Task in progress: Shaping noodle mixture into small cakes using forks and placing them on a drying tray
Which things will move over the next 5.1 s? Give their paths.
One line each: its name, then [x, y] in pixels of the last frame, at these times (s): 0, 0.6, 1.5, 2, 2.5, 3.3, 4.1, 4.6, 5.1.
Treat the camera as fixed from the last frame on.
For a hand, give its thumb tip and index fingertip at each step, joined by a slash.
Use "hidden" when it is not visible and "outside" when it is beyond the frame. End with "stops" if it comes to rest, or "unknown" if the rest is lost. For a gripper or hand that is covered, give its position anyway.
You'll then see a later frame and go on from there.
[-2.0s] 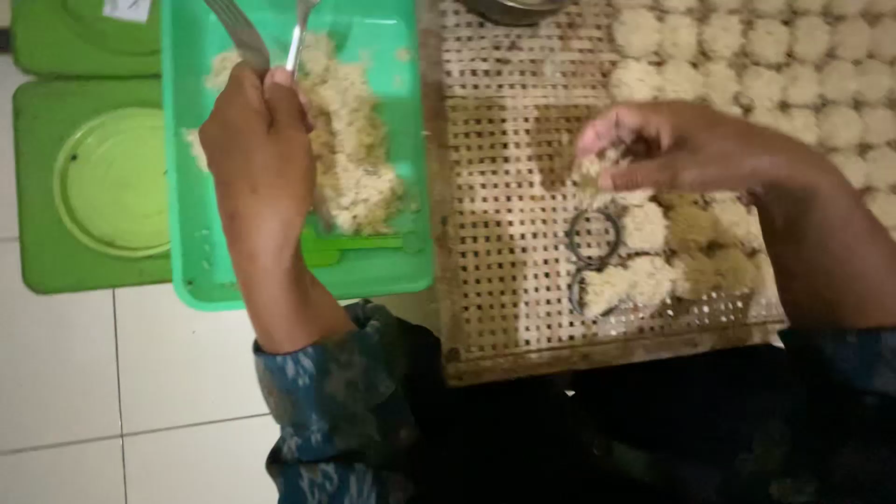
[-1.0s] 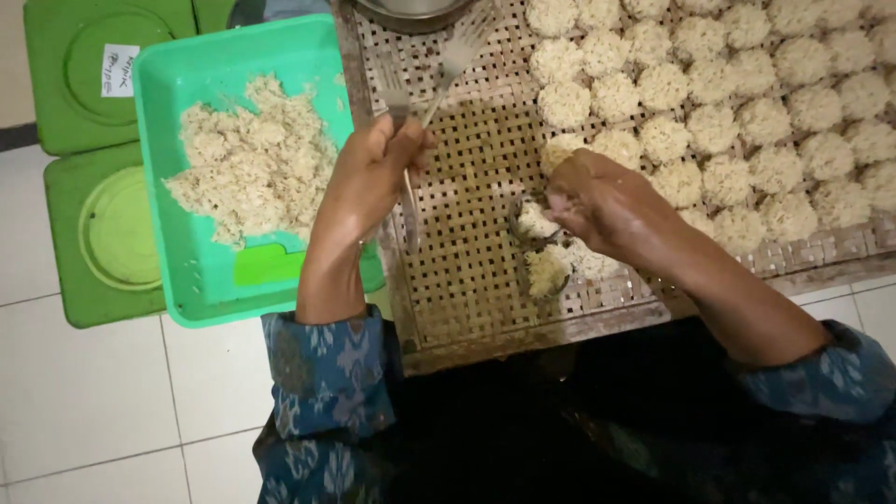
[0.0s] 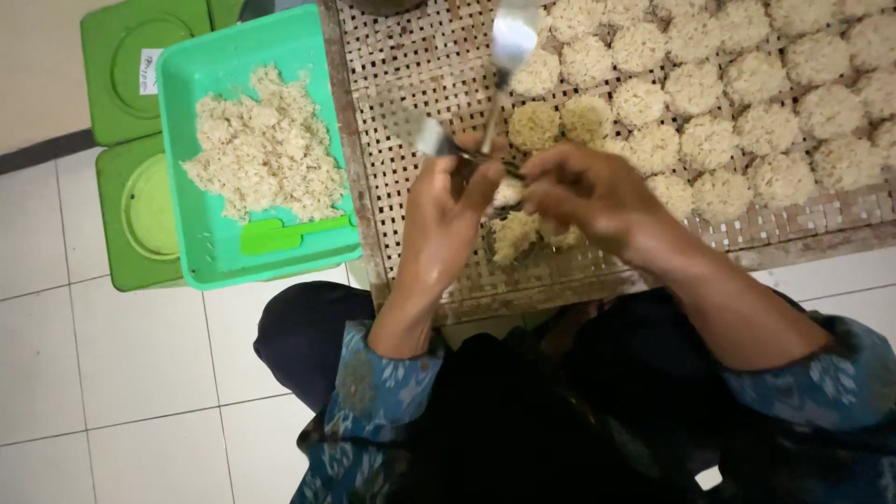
metal fork: [469, 154] [616, 138] [535, 182] [548, 164] [556, 155] [554, 163] [545, 164] [557, 162] [538, 177]
metal fork: [496, 105] [439, 240] [449, 224] [449, 229] [447, 220] [451, 211] [430, 224] [443, 211] [430, 224]
left hand: [498, 165]/[495, 148] [417, 268]/[423, 244] [436, 246]/[438, 230] [434, 254]/[436, 235] [430, 244]/[435, 230] [438, 229]/[441, 220] [414, 246]/[416, 231] [429, 231]/[435, 216] [412, 247]/[414, 233]
right hand: [534, 196]/[523, 180] [655, 96]/[672, 93] [546, 172]/[533, 187] [558, 165]/[552, 178] [578, 150]/[571, 160] [568, 164]/[560, 184] [563, 159]/[557, 160] [567, 166]/[560, 169] [552, 184]/[539, 188]

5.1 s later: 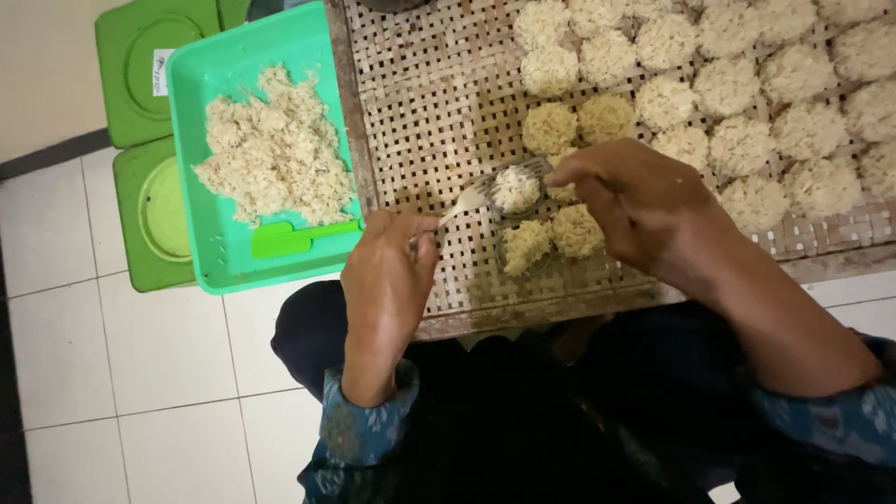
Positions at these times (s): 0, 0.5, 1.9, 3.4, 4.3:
metal fork: [557, 169] [551, 178] [576, 183] [552, 184] [564, 178]
right hand: [572, 177]/[559, 181] [569, 178]/[555, 187] [585, 189]/[582, 182] [562, 184]/[553, 187] [569, 175]/[559, 180]

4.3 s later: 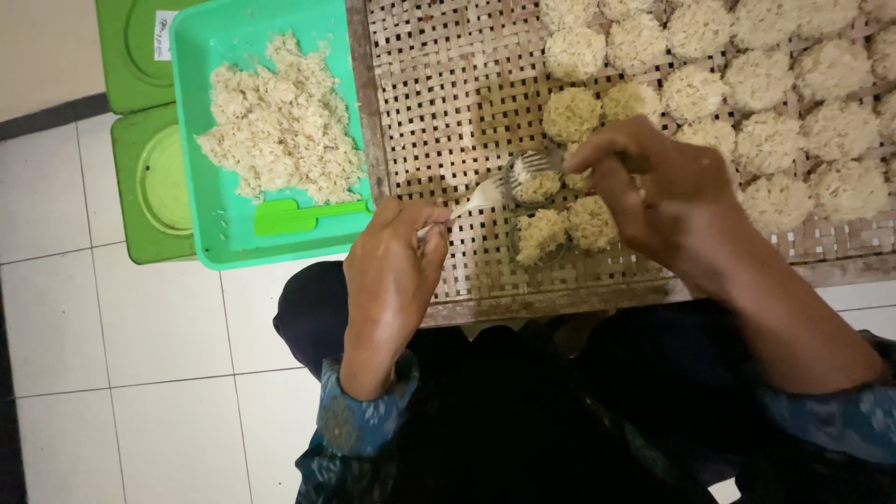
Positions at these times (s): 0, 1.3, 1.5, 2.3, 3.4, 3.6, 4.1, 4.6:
metal fork: [581, 162] [593, 160] [584, 168] [574, 164] [590, 142] [599, 166] [566, 198] [581, 189]
metal fork: [455, 213] [464, 212] [463, 209] [471, 205] [457, 204] [450, 228] [477, 247] [481, 252]
left hand: [440, 234]/[444, 218] [449, 232]/[455, 216] [447, 231]/[449, 215] [459, 223]/[464, 209] [439, 226]/[440, 209] [434, 252]/[433, 234] [459, 265]/[467, 249] [464, 270]/[471, 259]
right hand: [586, 160]/[577, 164] [604, 160]/[602, 160] [592, 174]/[586, 167] [584, 166]/[582, 169] [616, 127]/[606, 134] [617, 151]/[615, 160] [581, 204]/[566, 206] [591, 185]/[583, 196]

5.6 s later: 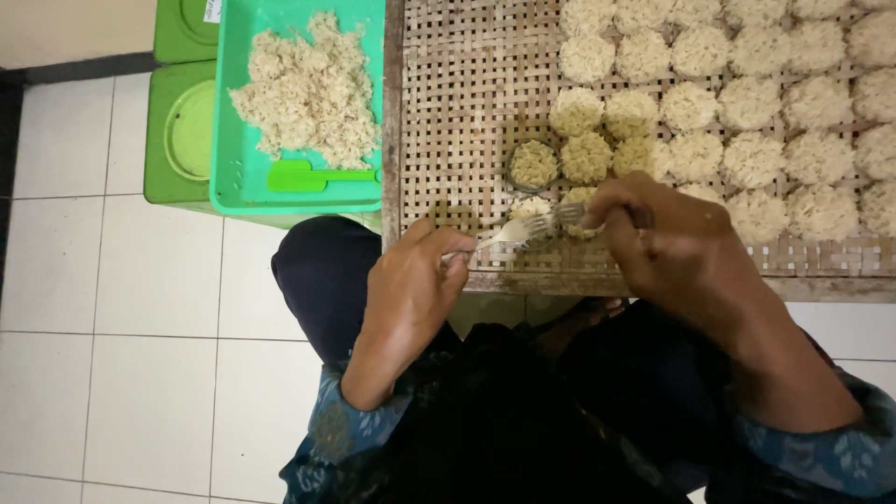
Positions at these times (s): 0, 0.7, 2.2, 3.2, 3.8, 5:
metal fork: [480, 245] [481, 252] [475, 264] [476, 252] [479, 258] [466, 259]
left hand: [458, 265]/[470, 248] [462, 274]/[473, 259] [457, 281]/[467, 268] [458, 273]/[466, 258] [462, 278]/[472, 262] [448, 282]/[454, 265]
right hand: [604, 217]/[592, 230] [606, 215]/[596, 219] [604, 217]/[591, 226] [622, 207]/[602, 213] [608, 228]/[592, 243] [616, 224]/[600, 231]

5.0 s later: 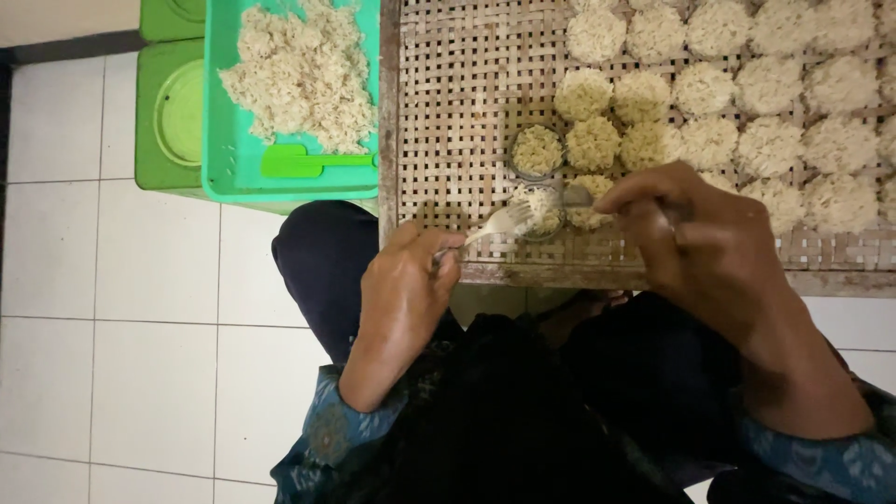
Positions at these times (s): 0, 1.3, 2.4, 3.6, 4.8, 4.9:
metal fork: [609, 200] [596, 224] [607, 216] [601, 205] [617, 215] [612, 217]
metal fork: [469, 238] [473, 257] [478, 254] [434, 265] [460, 260] [467, 250]
left hand: [451, 261]/[457, 244] [453, 277]/[462, 263] [456, 273]/[467, 261] [416, 285]/[421, 267] [447, 277]/[451, 263] [448, 272]/[453, 253]
right hand: [631, 201]/[613, 209] [610, 231]/[598, 241] [618, 215]/[602, 229] [611, 207]/[598, 218] [638, 209]/[625, 236] [621, 222]/[609, 229]

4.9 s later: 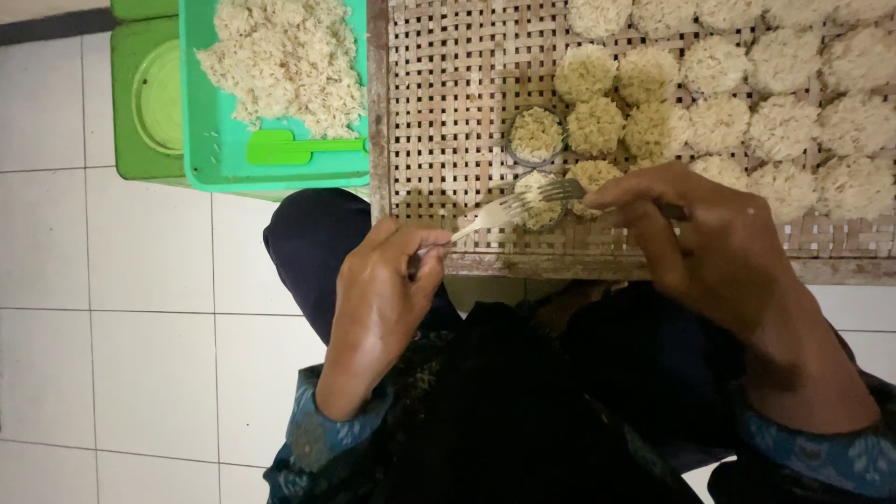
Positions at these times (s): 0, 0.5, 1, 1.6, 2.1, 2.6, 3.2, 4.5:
metal fork: [609, 197] [593, 239] [591, 233] [610, 189] [613, 202] [632, 189] [600, 198] [613, 191]
right hand: [619, 203]/[606, 211] [625, 273]/[605, 262] [622, 264]/[600, 245] [624, 194]/[613, 199] [629, 200]/[616, 200] [658, 194]/[643, 198] [622, 213]/[617, 217] [623, 195]/[612, 200]

